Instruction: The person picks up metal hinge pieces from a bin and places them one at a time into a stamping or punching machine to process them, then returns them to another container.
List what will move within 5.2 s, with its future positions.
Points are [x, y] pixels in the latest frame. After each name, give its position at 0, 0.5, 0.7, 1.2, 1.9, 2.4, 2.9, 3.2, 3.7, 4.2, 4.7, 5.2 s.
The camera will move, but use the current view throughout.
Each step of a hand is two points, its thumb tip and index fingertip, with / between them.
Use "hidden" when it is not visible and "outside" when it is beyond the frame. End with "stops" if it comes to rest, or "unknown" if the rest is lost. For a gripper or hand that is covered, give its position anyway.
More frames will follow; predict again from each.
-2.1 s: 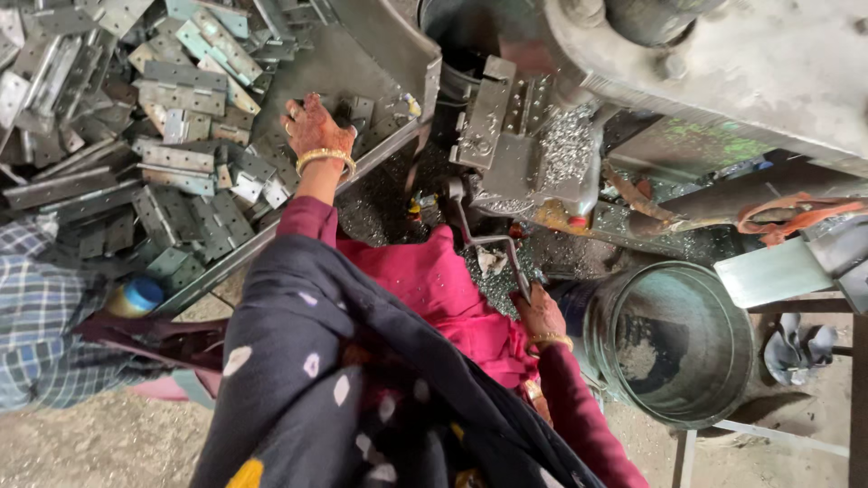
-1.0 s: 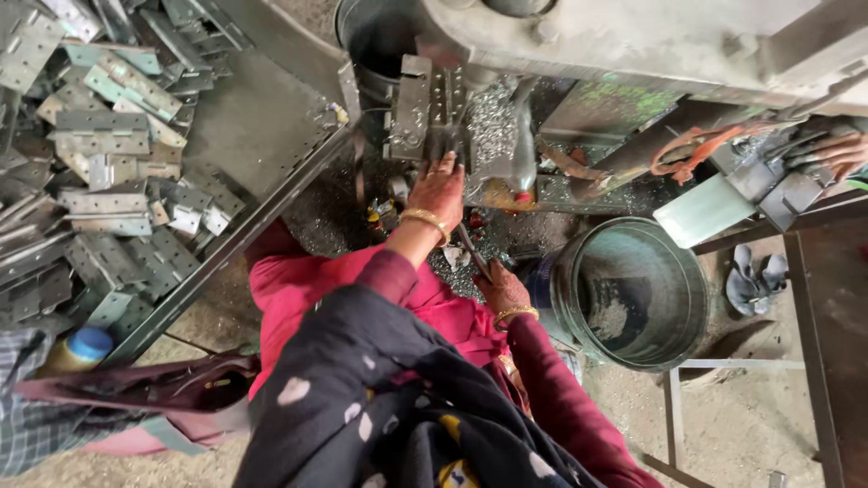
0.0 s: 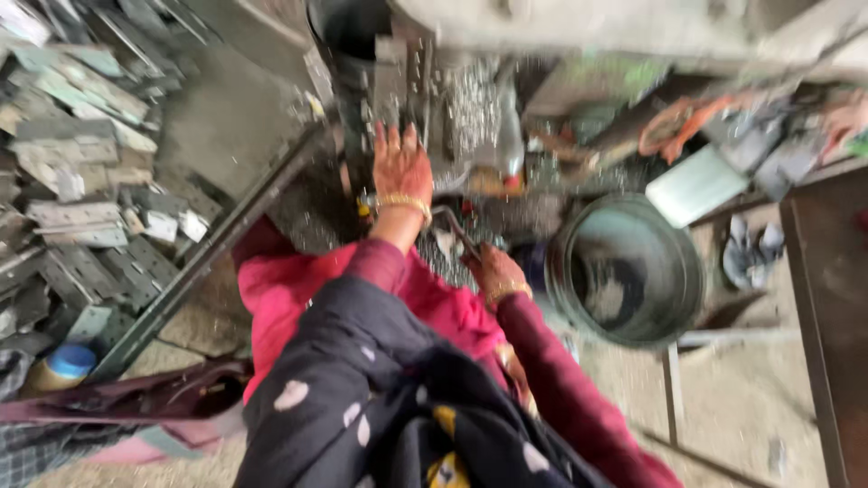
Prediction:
steel hinge with holes: [407, 125] [412, 128] [410, 129] [415, 117] [422, 92] [431, 159] [420, 154] [416, 126] [422, 129] [421, 120] [416, 99] [417, 91]
left hand: [418, 154]/[414, 143] [424, 164]/[418, 157] [422, 162]/[421, 145] [423, 141]/[423, 131] [433, 113]/[425, 103] [435, 191]/[441, 178] [428, 189]/[421, 170] [429, 151]/[429, 135] [422, 160]/[421, 144] [425, 149]/[424, 138] [424, 134]/[421, 124] [352, 156]/[347, 127]
right hand: [462, 257]/[479, 255] [467, 258]/[485, 253] [458, 273]/[472, 270] [461, 273]/[478, 272] [460, 271]/[467, 269] [462, 264]/[483, 241] [463, 258]/[488, 241] [459, 265]/[476, 259] [464, 268]/[480, 270] [464, 270]/[480, 268] [468, 267]/[485, 265] [466, 276]/[479, 263]

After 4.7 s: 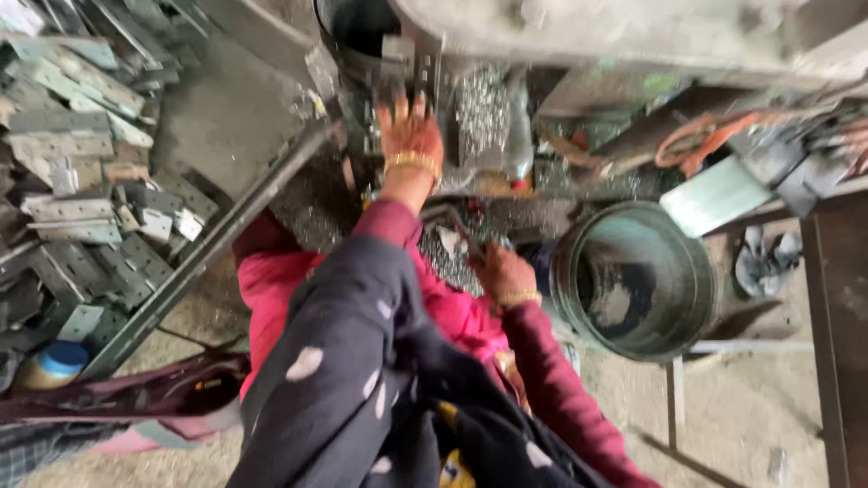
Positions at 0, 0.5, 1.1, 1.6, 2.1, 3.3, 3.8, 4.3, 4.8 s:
small dark hinge piece: hidden hidden [299, 124] [250, 134] [232, 22] hidden hidden hidden hidden
steel hinge with holes: [61, 131] [61, 131] [61, 131] [61, 131] [61, 131] hidden [136, 160] [345, 134] [420, 137]
left hand: [430, 126]/[427, 115] [356, 149]/[351, 119] [304, 142]/[278, 114] [257, 158]/[246, 134] [271, 47]/outside [197, 135]/[202, 124] [172, 166]/[156, 135] [319, 119]/[324, 97] [426, 175]/[426, 163]
right hand: [473, 264]/[490, 262] [471, 273]/[484, 260] [464, 274]/[476, 273] [468, 270]/[482, 264] [470, 264]/[489, 250] stops

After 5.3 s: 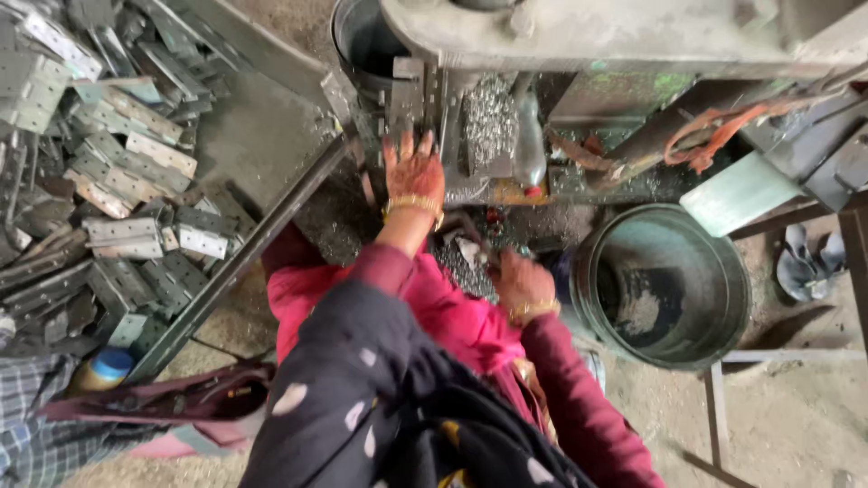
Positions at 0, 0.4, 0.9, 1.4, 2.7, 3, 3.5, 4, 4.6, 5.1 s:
bent metal machine lever: [464, 222] [461, 227] [465, 227] [475, 224] [465, 222] [466, 234] [469, 226] [473, 239] [449, 221] [448, 219]
steel hinge with holes: [426, 133] [428, 125] [432, 111] [443, 159] [428, 145] [426, 137] [428, 113] [433, 102] hidden hidden
steel hinge with holes: [205, 233] [205, 233] [205, 233] [205, 233] [205, 233] [205, 233] [205, 233] [205, 233] [205, 233] [206, 203]
left hand: [436, 162]/[433, 156] [436, 162]/[432, 160] [442, 134]/[440, 125] [456, 209]/[443, 174] [435, 179]/[433, 171] [436, 171]/[436, 172] [440, 150]/[437, 146] [448, 150]/[443, 145] [407, 172]/[404, 149] [265, 205]/[217, 202]
right hand: [491, 273]/[507, 266] [487, 282]/[502, 277] [487, 280]/[504, 278] [499, 269]/[516, 245] [489, 275]/[505, 271] [488, 282]/[506, 279] [493, 285]/[511, 282] [489, 285]/[509, 286] [491, 258]/[498, 229] [492, 254]/[504, 227]

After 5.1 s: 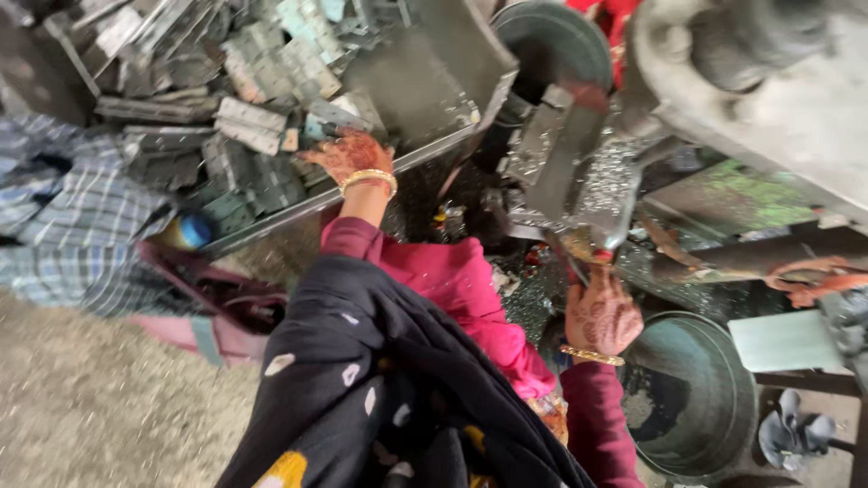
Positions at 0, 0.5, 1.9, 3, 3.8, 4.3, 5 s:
bent metal machine lever: [548, 236] [551, 236] [536, 261] [536, 249] [529, 248] [546, 256] [559, 249]
steel hinge with holes: [330, 126] [313, 111] [561, 162] [558, 152] [557, 132] [547, 164] [553, 179]
left hand: [378, 151]/[338, 129] [337, 117]/[325, 107] [556, 194]/[555, 176] [549, 180]/[545, 172] [556, 155]/[552, 143] [539, 198]/[541, 174] [546, 214]/[542, 200]
right hand: [576, 285]/[598, 265] [576, 283]/[599, 263] [540, 311]/[555, 313] [537, 308]/[551, 315] [533, 311]/[545, 314] [550, 307]/[569, 295] [567, 297]/[592, 270]

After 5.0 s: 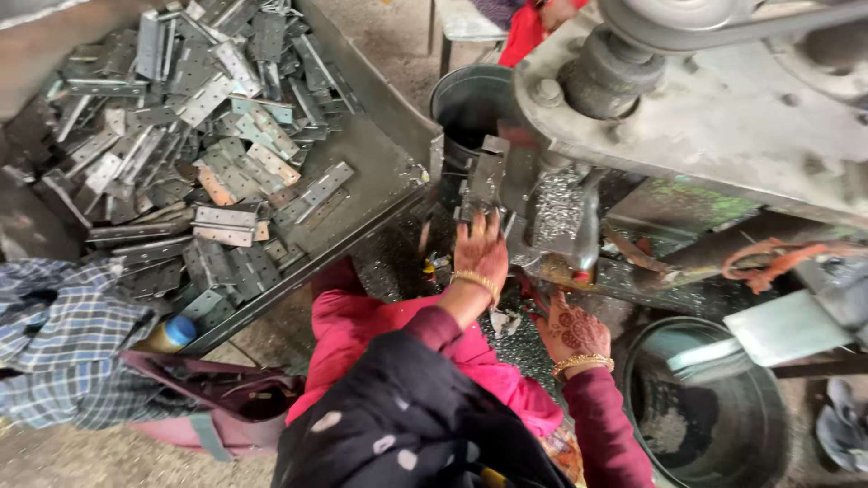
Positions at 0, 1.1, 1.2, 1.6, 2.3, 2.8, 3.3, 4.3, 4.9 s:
bent metal machine lever: [521, 278] [502, 300] [505, 285] [509, 283] [509, 293] [511, 286] [518, 278] [514, 277] [512, 287]
steel hinge with holes: [502, 217] [491, 211] [495, 203] [500, 204] [508, 195] [511, 178] [523, 174] hidden hidden
long steel hinge with holes: [316, 192] [316, 192] [316, 192] [316, 192] [316, 192] [316, 192] [316, 192] [503, 208] [510, 193]
left hand: [503, 248]/[499, 237] [495, 235]/[492, 228] [497, 230]/[496, 223] [499, 229]/[498, 217] [502, 226]/[502, 221] [508, 207]/[507, 197] [426, 206]/[420, 188] [497, 236]/[496, 214] [512, 224]/[507, 216]
right hand: [537, 320]/[556, 291] [520, 361]/[532, 356] [530, 350]/[544, 344] [528, 342]/[544, 342] [517, 344]/[532, 346] [523, 350]/[542, 349] [545, 327]/[568, 316] [531, 322]/[553, 311] [519, 335]/[536, 334]

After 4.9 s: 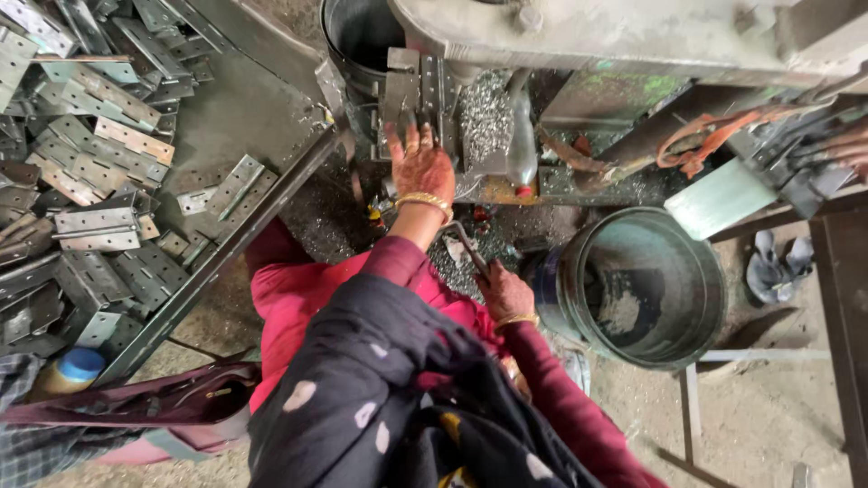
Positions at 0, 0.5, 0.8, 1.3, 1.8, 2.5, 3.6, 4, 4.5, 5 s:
bent metal machine lever: [457, 228] [459, 222] [453, 230] [462, 231] [454, 235] [459, 236] [456, 209] [458, 236] [460, 232] [459, 226]
long steel hinge with holes: [429, 125] [429, 128] [419, 124] [435, 123] [424, 122] [435, 92] [422, 158] [422, 142] [425, 143] [431, 119]
left hand: [441, 160]/[435, 151] [437, 178]/[433, 171] [436, 165]/[426, 146] [431, 164]/[430, 152] [431, 161]/[428, 157] [439, 141]/[438, 124] [431, 186]/[429, 173] [436, 170]/[431, 151] [435, 168]/[433, 154] [435, 151]/[428, 134]
right hand: [473, 275]/[491, 270] [474, 262]/[490, 260] [471, 277]/[487, 274] [475, 271]/[492, 271] [473, 288]/[486, 284] [471, 284]/[485, 286] [481, 248]/[498, 226] [477, 282]/[494, 278] [475, 284]/[489, 282] [483, 282]/[501, 278]

